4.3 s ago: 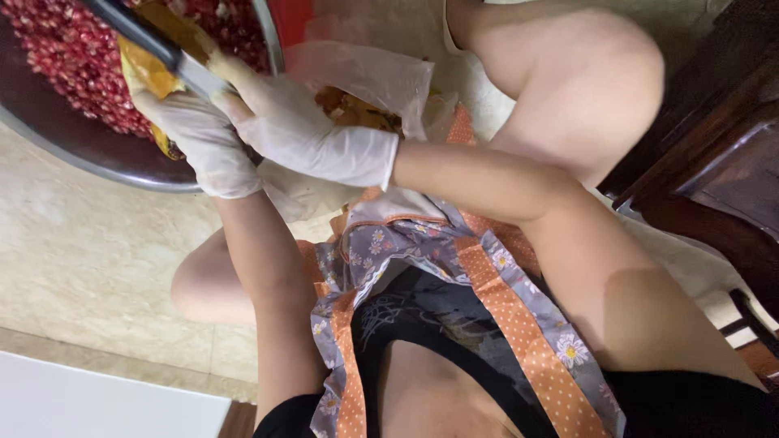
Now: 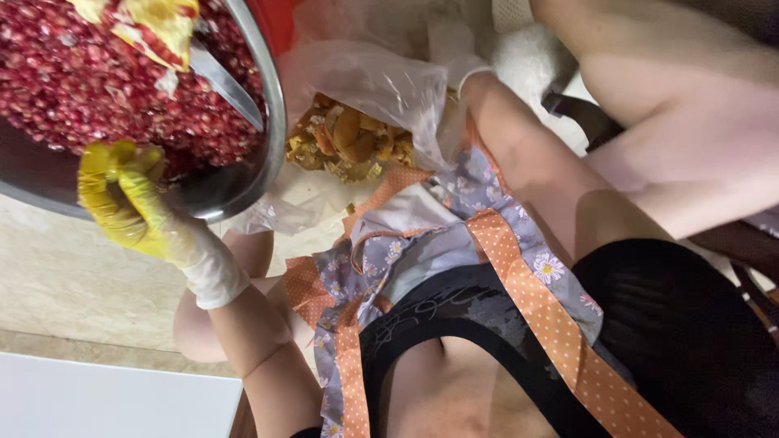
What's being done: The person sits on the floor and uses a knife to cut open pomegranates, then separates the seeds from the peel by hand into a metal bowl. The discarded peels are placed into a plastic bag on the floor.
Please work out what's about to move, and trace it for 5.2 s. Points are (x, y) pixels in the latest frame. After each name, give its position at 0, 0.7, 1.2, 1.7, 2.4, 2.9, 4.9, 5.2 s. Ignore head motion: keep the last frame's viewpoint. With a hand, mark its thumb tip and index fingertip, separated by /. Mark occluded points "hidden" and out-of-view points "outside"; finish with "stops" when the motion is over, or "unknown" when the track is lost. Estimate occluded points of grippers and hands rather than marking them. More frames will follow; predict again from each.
black-handled knife: (217, 77) (217, 77) (273, 0) (278, 24) (239, 86) (216, 102) hidden (344, 0)
yellow-skinned pomegranate piece: (148, 24) (248, 81) (215, 53) (228, 40) (212, 29) (209, 17) (270, 12) (240, 66)
left hand: (127, 168)/(101, 151) (233, 89)/(231, 86) (202, 64)/(176, 39) (180, 58)/(186, 13) (235, 32)/(202, 9) (180, 21)/outside outside (232, 65)/(217, 46)

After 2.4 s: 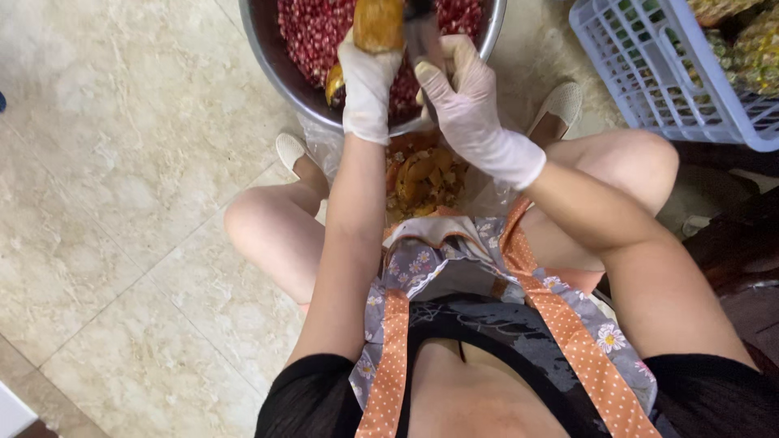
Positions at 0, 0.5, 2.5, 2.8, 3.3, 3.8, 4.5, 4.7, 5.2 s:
black-handled knife: (421, 34) (389, 38) hidden (486, 45) (484, 53) (474, 53) (535, 29) (543, 29) (498, 86)
yellow-skinned pomegranate piece: (379, 23) (367, 23) (431, 32) (397, 42) (387, 51) (398, 58) (412, 47) (423, 40) (437, 151)
left hand: (394, 31)/(389, 7) (353, 11)/outside (426, 21)/(422, 18) (397, 37)/(393, 23) (379, 48)/(378, 37) (405, 66)/(393, 38) (387, 55)/(387, 29) (388, 62)/(386, 36) (347, 71)/(332, 37)
right hand: (410, 69)/(411, 68) (404, 82)/(404, 79) (461, 11)/(454, 22) (437, 32)/(430, 37) (429, 42)/(420, 44) (424, 47)/(418, 49) (464, 14)/(446, 9) (478, 6)/(457, 2) (451, 126)/(426, 127)

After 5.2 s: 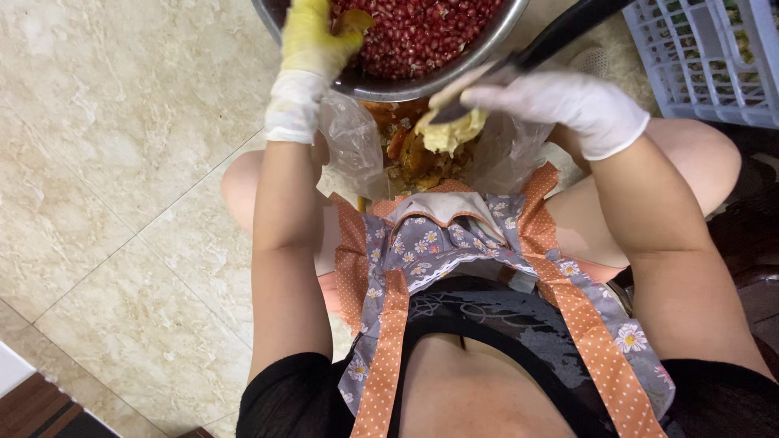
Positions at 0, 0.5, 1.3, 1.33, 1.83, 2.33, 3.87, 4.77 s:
black-handled knife: (526, 60) (514, 4) hidden hidden hidden hidden hidden (485, 45)
yellow-skinned pomegranate piece: (352, 27) (386, 10) (419, 3) (419, 3) outside outside outside outside
left hand: (356, 26)/outside outside (433, 26)/outside (434, 26)/outside (430, 22)/outside (420, 14)/outside outside outside
right hand: (468, 101)/(440, 99) (478, 28)/(461, 8) outside outside outside outside/(445, 1) outside outside

